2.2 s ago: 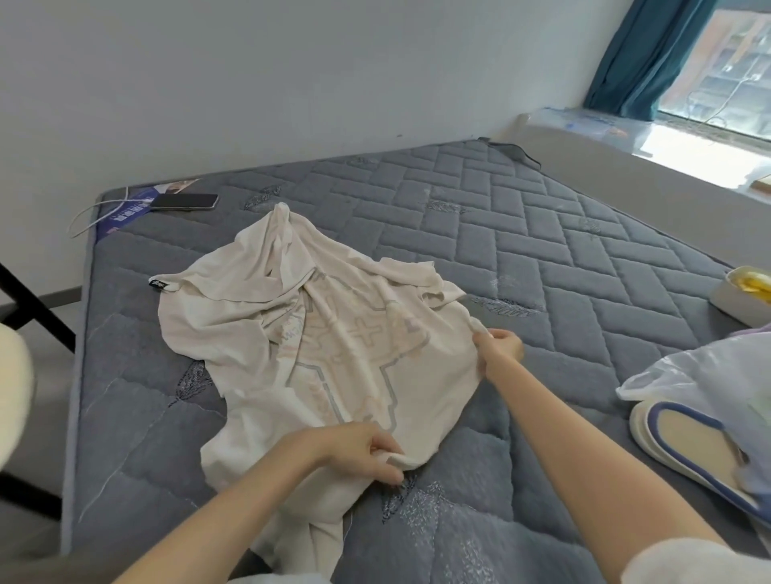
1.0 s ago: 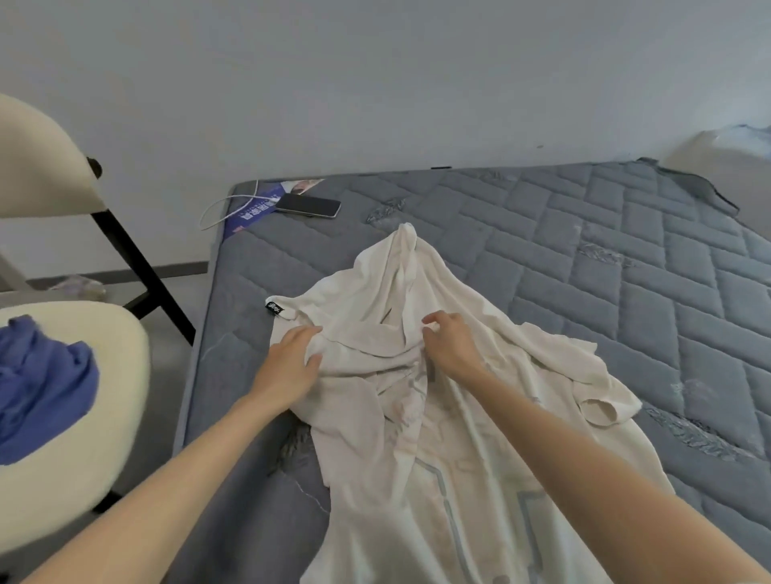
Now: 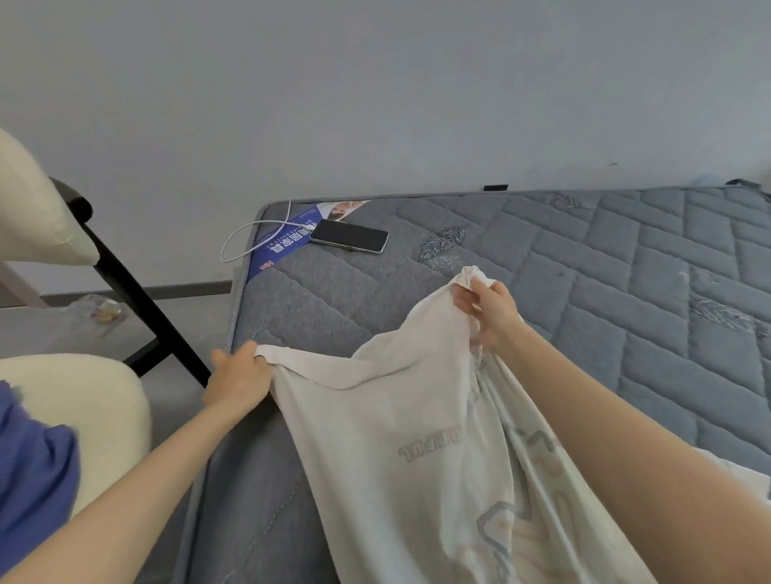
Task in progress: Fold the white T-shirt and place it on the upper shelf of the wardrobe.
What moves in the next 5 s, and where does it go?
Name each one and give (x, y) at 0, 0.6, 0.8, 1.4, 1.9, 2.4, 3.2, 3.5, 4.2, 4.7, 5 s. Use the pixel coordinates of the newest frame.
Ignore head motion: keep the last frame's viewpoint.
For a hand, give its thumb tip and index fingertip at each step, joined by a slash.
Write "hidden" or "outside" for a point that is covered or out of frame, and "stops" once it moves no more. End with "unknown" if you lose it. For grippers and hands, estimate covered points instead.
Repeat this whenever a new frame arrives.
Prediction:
white printed T-shirt: (482, 494) (455, 476) (460, 478) (456, 474) (449, 467) (450, 466) (433, 451) (434, 453) (436, 445) (432, 441) (450, 455)
left hand: (249, 357)/(258, 364) (203, 380)/(203, 373) (211, 372)/(199, 366) (201, 378)/(210, 393) (324, 363)/(318, 332) (414, 365)/(408, 336) (415, 341)/(402, 312) (416, 342)/(403, 312) (405, 321)/(389, 293) stops
right hand: (471, 281)/(473, 285) (411, 297)/(405, 278) (415, 310)/(406, 286) (424, 354)/(413, 330) (453, 322)/(440, 314) (535, 324)/(533, 326) (491, 282)/(490, 273) (485, 265)/(473, 262) (475, 242)/(459, 235) (469, 245)/(451, 231) (439, 270)/(435, 262)

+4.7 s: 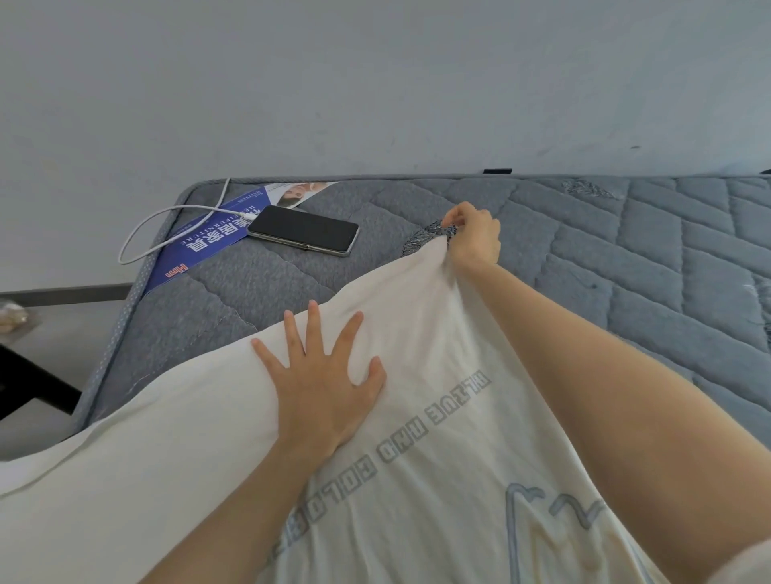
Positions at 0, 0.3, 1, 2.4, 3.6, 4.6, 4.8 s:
white printed T-shirt: (416, 518) (440, 541) (440, 541) (440, 541) (483, 569) outside (487, 567)
left hand: (373, 356)/(354, 309) (373, 356)/(352, 310) (311, 365)/(303, 325) unknown
right hand: (471, 245)/(445, 225) (428, 282)/(423, 269) (425, 351)/(428, 310) unknown

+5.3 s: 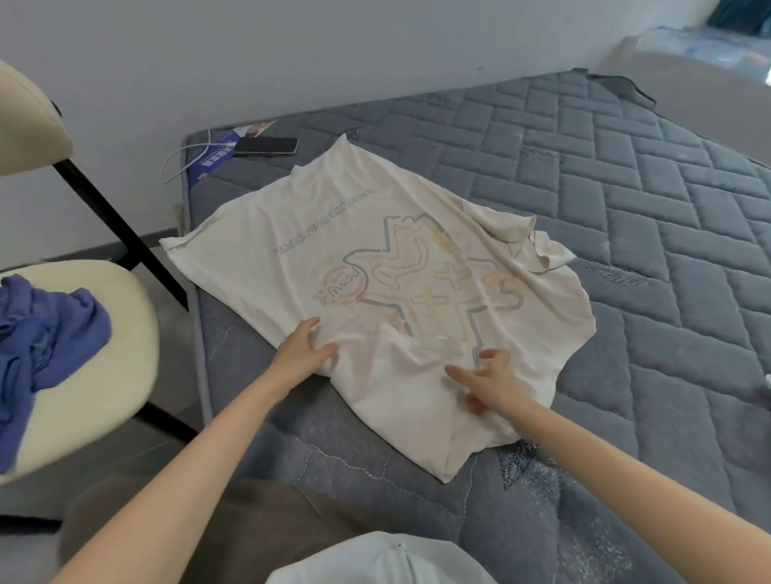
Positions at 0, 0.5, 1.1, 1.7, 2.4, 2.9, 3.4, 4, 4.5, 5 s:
left hand: (343, 343)/(319, 317) (321, 338)/(317, 353) (316, 342)/(315, 349) (310, 344)/(306, 353) (342, 326)/(329, 341) (328, 307)/(322, 326) (332, 327)/(321, 342) (374, 351)/(377, 319) (364, 344)/(358, 315) (377, 349)/(354, 314)
right hand: (447, 365)/(477, 357) (424, 464)/(447, 429) (427, 451)/(459, 474) (448, 448)/(453, 443) (436, 370)/(451, 394) (469, 344)/(469, 356) (373, 410)/(371, 361) (415, 366)/(418, 330) (446, 337)/(455, 340) (455, 333)/(469, 338)

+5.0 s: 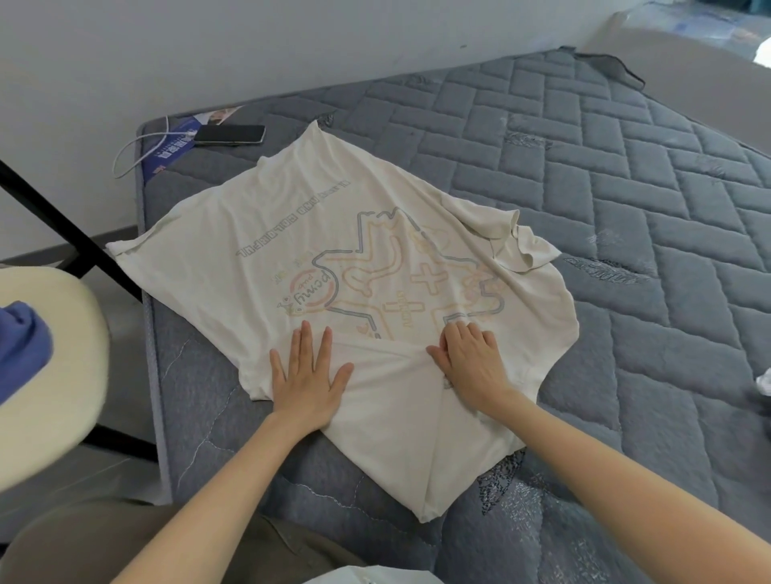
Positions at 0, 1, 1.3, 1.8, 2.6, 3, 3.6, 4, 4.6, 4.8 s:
white printed T-shirt: (359, 291) (359, 282) (359, 279) (361, 271) (361, 268) (354, 273) (356, 264) (354, 266) stops
left hand: (347, 362)/(322, 324) (453, 279)/(453, 263) (453, 284)/(453, 268) (457, 275)/(455, 261) (445, 280)/(442, 264) (432, 277)/(438, 254) (437, 216)/(450, 204) (437, 216)/(447, 212) (390, 236)/(400, 236) (405, 227)/(394, 235)
right hand: (432, 342)/(447, 346) (545, 248)/(548, 256) (577, 245)/(570, 252) (597, 179)/(593, 179) (515, 228)/(514, 210) (495, 181)/(479, 182) (483, 245)/(462, 235) (471, 250)/(459, 239) (477, 264)/(465, 263) (518, 259)/(517, 262)

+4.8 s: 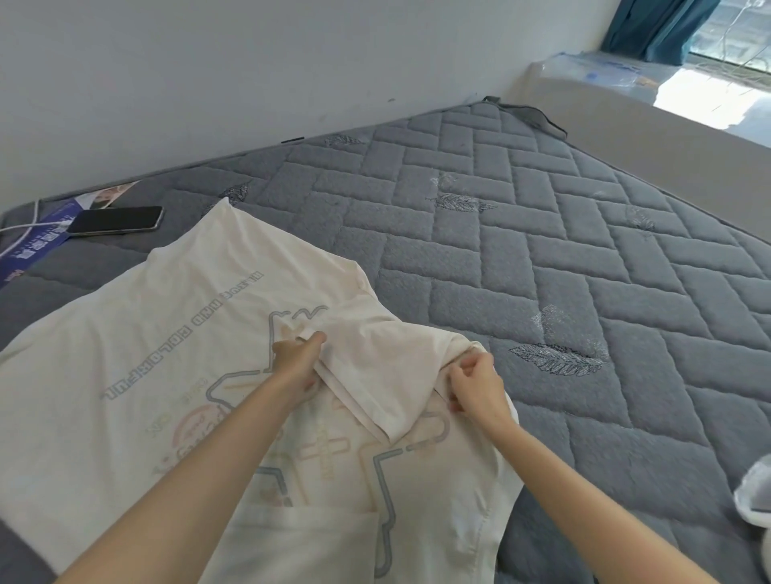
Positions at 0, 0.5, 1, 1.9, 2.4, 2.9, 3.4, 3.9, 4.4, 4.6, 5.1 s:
white printed T-shirt: (259, 403) (260, 399) (263, 402) (262, 397) (257, 396) (262, 394) (260, 396) (264, 420) (264, 425) (260, 451) (259, 455)
left hand: (322, 338)/(311, 345) (366, 360)/(359, 362) (372, 340)/(366, 347) (343, 330)/(339, 326) (346, 325)/(342, 327) (341, 323)/(338, 325) (333, 345)/(326, 330) outside/(368, 475) outside/(369, 564) outside/(362, 560) outside
right hand: (457, 367)/(457, 371) (471, 325)/(466, 326) (500, 341)/(518, 339) (396, 286)/(381, 280) (388, 276)/(379, 277) (379, 321)/(368, 299) (415, 327)/(406, 303) (468, 362)/(503, 343) (435, 373)/(471, 341) (431, 381)/(475, 335) (458, 374)/(471, 340)

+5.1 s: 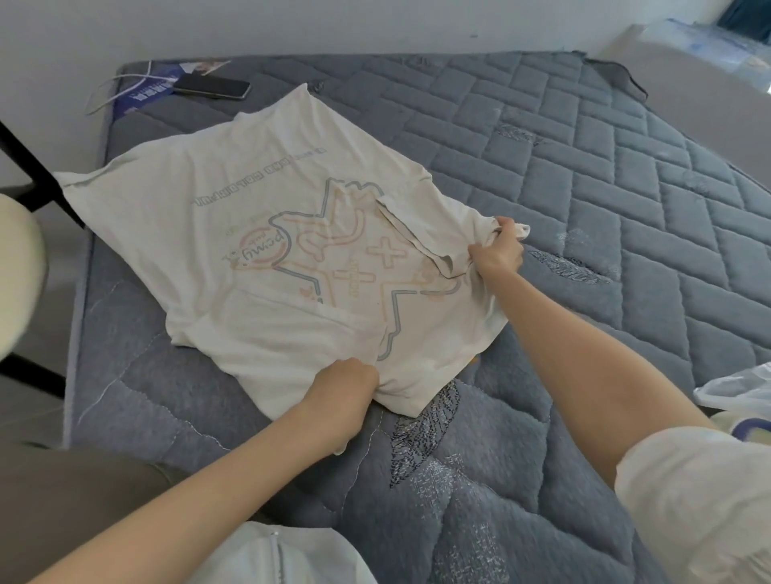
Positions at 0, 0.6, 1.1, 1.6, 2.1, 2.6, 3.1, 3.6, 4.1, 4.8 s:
white printed T-shirt: (307, 253) (319, 260) (278, 229) (265, 233) (273, 233) (275, 249) (278, 248) (279, 244) (278, 230) (366, 292)
left hand: (345, 400)/(357, 385) (364, 370)/(350, 370) (258, 276)/(245, 269) (206, 256)/(195, 262) (216, 225)/(208, 242) (325, 253)/(321, 219) (340, 271)/(323, 231) (343, 324)/(318, 259) (283, 326)/(312, 273) (410, 387)/(445, 344)
right hand: (477, 248)/(495, 224) (518, 248)/(529, 223) (436, 174)/(457, 157) (378, 143)/(415, 151) (358, 176)/(364, 161) (442, 184)/(438, 191) (460, 190)/(459, 207) (438, 207)/(454, 224) (448, 208)/(450, 216) (594, 254)/(571, 257)

